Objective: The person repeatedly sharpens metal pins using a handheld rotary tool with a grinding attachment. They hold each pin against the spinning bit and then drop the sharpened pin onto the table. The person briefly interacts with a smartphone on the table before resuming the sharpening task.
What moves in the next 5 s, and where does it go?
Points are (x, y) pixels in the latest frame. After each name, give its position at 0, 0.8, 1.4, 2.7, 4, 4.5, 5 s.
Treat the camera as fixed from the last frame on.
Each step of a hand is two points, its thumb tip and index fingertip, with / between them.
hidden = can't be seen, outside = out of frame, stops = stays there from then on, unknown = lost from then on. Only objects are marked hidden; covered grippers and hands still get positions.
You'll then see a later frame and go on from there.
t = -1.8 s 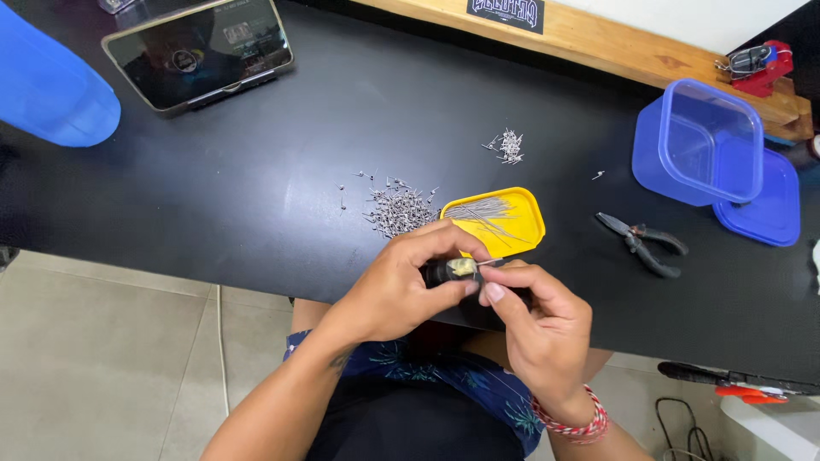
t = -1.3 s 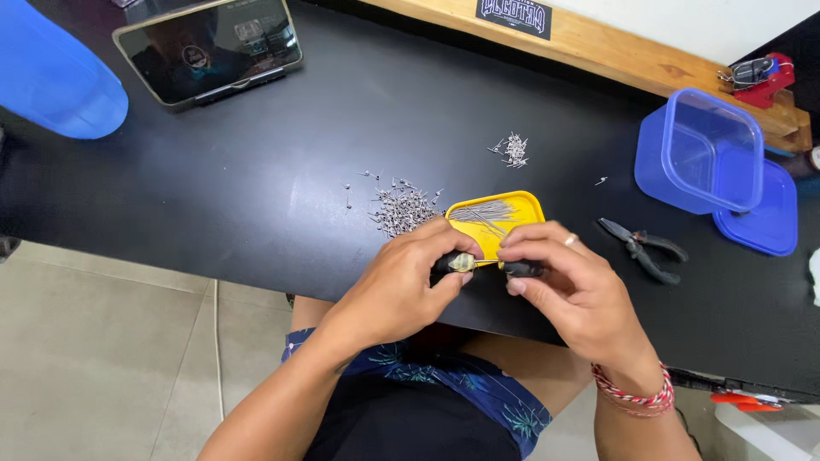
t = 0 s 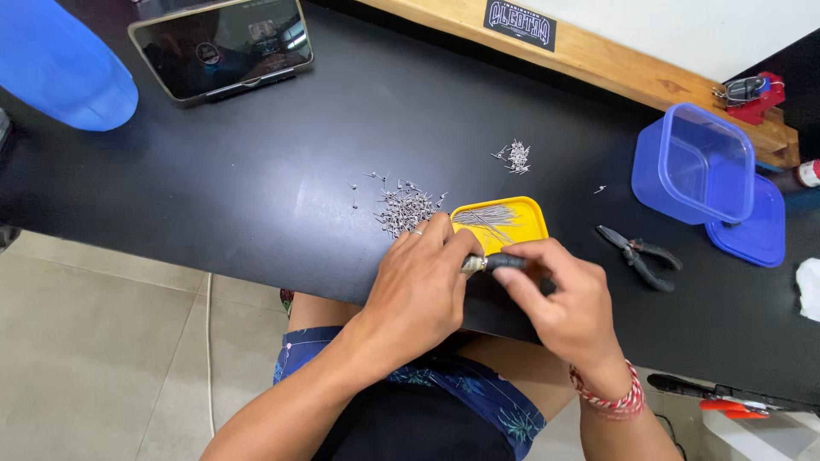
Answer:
black-handled tool with yellowish collar and metal rod: (469, 265) (474, 260) (424, 218) (463, 261) (467, 265) (470, 259) (468, 257)
black cylindrical hand tool: (507, 262) (509, 262) (572, 232) (540, 299) (506, 263) stops
left hand: (460, 274)/(477, 255) (466, 261)/(490, 256) (447, 227)/(432, 217) (471, 278)/(497, 256) (464, 280)/(474, 258) (463, 270)/(477, 251) (458, 265)/(475, 248)
right hand: (502, 269)/(505, 252) (505, 271)/(513, 249) (541, 229)/(537, 226) (509, 285)/(499, 274) (512, 271)/(502, 257) (501, 272)/(504, 248) (500, 267)/(505, 251)

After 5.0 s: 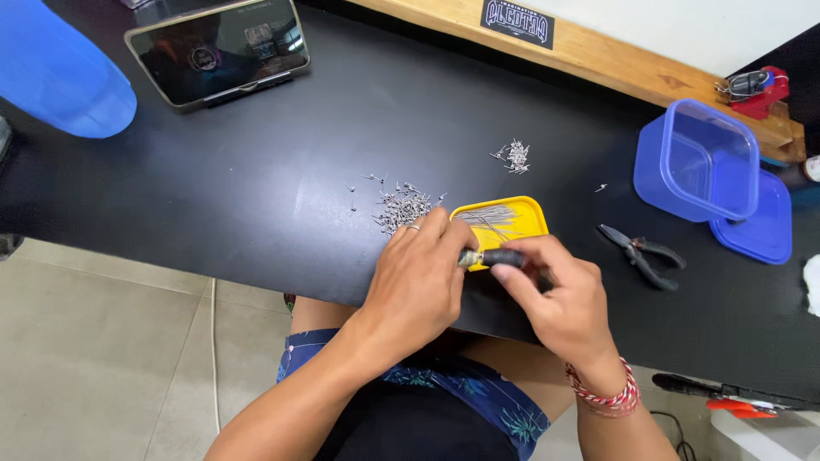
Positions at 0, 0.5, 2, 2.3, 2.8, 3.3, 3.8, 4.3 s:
black-handled tool with yellowish collar and metal rod: (466, 257) (471, 260) (455, 242) (477, 266) (460, 266) (451, 259) (462, 268) (477, 269)
black cylindrical hand tool: (504, 257) (502, 260) (553, 255) (548, 294) (533, 298) (518, 256) (504, 269) (507, 269)
thin metal pin: hidden hidden (509, 233) (508, 282) (492, 273) (474, 267) (480, 287) (482, 279)
left hand: (457, 266)/(473, 249) (465, 271)/(480, 249) (466, 254)/(483, 229) (479, 276)/(506, 259) (479, 284)/(476, 254) (454, 271)/(474, 257) (465, 278)/(472, 265) (464, 271)/(483, 264)
right hand: (499, 268)/(504, 252) (511, 254)/(504, 268) (521, 240)/(523, 250) (514, 283)/(519, 285) (499, 278)/(494, 271) (516, 270)/(517, 249) (503, 272)/(508, 251) (530, 241)/(508, 300)

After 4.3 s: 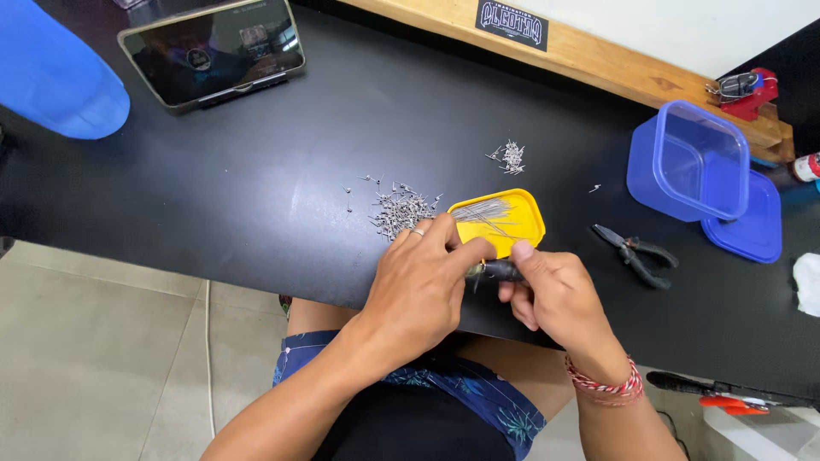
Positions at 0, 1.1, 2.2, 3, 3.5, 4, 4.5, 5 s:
black-handled tool with yellowish collar and metal rod: (473, 270) (471, 262) (392, 239) (467, 276) (468, 272) (498, 295) (473, 287) (469, 279)
black cylindrical hand tool: (502, 270) (503, 261) (542, 309) (539, 293) (562, 300) (563, 330) (538, 321) (534, 281)
thin metal pin: hidden hidden hidden hidden (516, 274) (525, 312) (503, 292) (491, 287)
left hand: (460, 273)/(478, 265) (459, 263)/(482, 258) (415, 241)/(406, 232) (493, 291)/(500, 267) (486, 290)/(490, 253) (499, 309)/(522, 288) (489, 297)/(506, 279) (470, 287)/(486, 275)
right hand: (525, 242)/(504, 301) (496, 269)/(507, 247) (517, 293)/(517, 290) (509, 280)/(510, 287) (529, 285)/(530, 294) (528, 307)/(531, 309) (506, 296)/(506, 293) (529, 292)/(528, 279)

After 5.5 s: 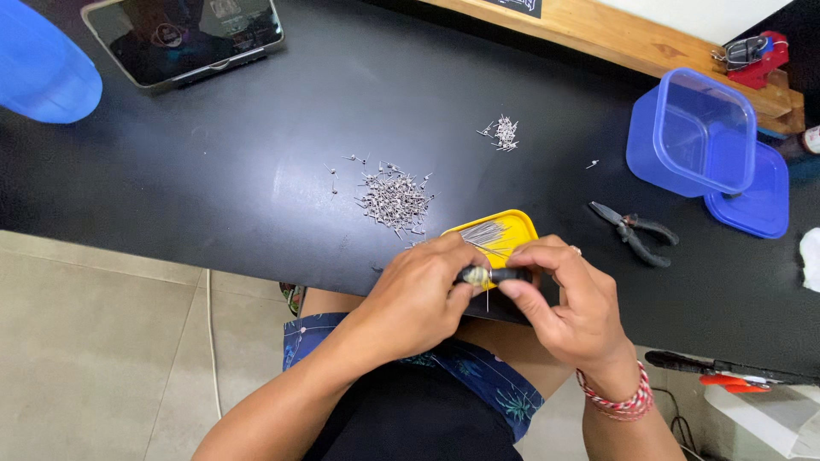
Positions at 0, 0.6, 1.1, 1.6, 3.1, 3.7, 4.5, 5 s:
black-handled tool with yellowish collar and metal rod: (471, 275) (472, 266) (480, 263) (486, 262) (429, 237) (466, 267) (448, 258) (461, 263)
black cylindrical hand tool: (511, 275) (511, 263) (508, 264) (513, 262) (532, 258) (533, 302) (513, 256) (499, 265)
thin metal pin: hidden hidden hidden hidden (488, 251) (498, 282) (468, 264) (478, 287)
left hand: (471, 288)/(483, 271) (464, 280)/(482, 250) (471, 274)/(493, 249) (477, 263)/(502, 252) (446, 253)/(453, 226) (464, 275)/(490, 262) (449, 268)/(468, 250) (458, 276)/(468, 258)
right hand: (506, 278)/(511, 261) (515, 263)/(507, 258) (522, 252)/(521, 293) (528, 247)/(516, 276) (508, 252)/(513, 255) (506, 280)/(504, 284) (509, 271)/(509, 249) (497, 281)/(503, 252)

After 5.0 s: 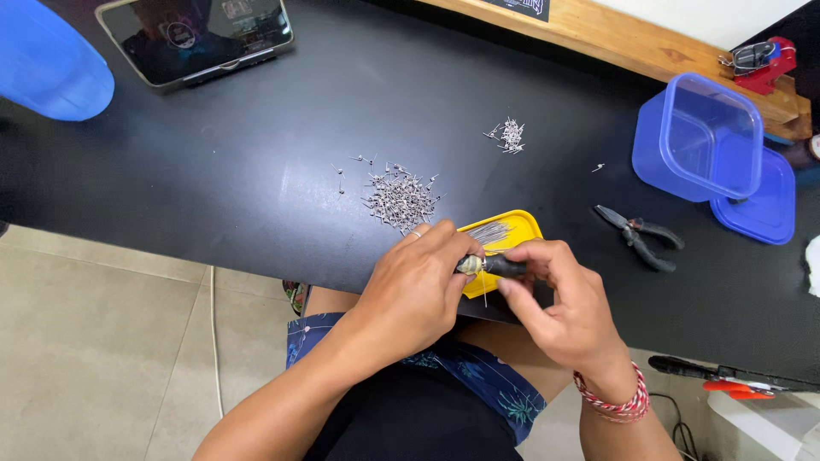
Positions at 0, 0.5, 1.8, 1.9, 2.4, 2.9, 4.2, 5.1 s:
black-handled tool with yellowish collar and metal rod: (468, 264) (479, 262) (458, 243) (448, 231) (412, 225) (481, 274) (467, 264) (478, 264)
black cylindrical hand tool: (505, 266) (510, 262) (574, 243) (582, 244) (565, 272) (546, 303) (520, 263) (511, 266)
thin metal pin: hidden hidden hidden hidden hidden (503, 289) (486, 274) hidden
left hand: (464, 276)/(474, 259) (468, 263)/(488, 257) (474, 259)/(479, 232) (469, 245)/(470, 222) (442, 243)/(433, 212) (479, 284)/(508, 268) (467, 276)/(481, 261) (470, 264)/(487, 261)
right hand: (502, 282)/(509, 253) (505, 272)/(512, 255) (558, 257)/(573, 235) (552, 245)/(566, 235) (502, 248)/(504, 250) (513, 288)/(516, 290) (520, 273)/(511, 276) (507, 276)/(511, 260)

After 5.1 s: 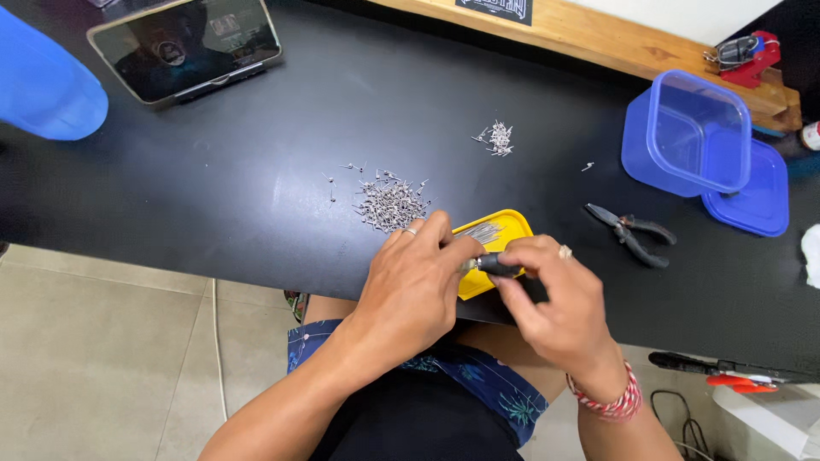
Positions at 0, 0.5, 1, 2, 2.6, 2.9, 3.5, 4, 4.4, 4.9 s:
black-handled tool with yellowish collar and metal rod: (466, 264) (465, 255) (474, 258) (411, 231) (422, 235) (418, 233) (418, 236) (445, 239) (442, 248) (459, 268)
black cylindrical hand tool: (500, 265) (502, 254) (502, 260) (526, 254) (523, 250) (522, 248) (519, 244) (520, 248) (537, 271) (527, 301)
thin metal pin: hidden hidden hidden hidden hidden hidden hidden (480, 244) (488, 262) (490, 280)
left hand: (458, 264)/(475, 261) (461, 263)/(475, 249) (468, 269)/(482, 249) (435, 255)/(428, 215) (441, 245)/(443, 219) (440, 245)/(438, 216) (440, 249)/(439, 223) (463, 249)/(468, 247) (450, 263)/(466, 240) (460, 282)/(484, 262)
right hand: (496, 275)/(499, 259) (496, 262)/(505, 245) (513, 252)/(507, 265) (502, 246)/(502, 251) (481, 245)/(487, 250) (482, 242)/(485, 249) (490, 241)/(497, 247) (490, 243)/(491, 246) (507, 258)/(504, 263) (498, 273)/(494, 279)

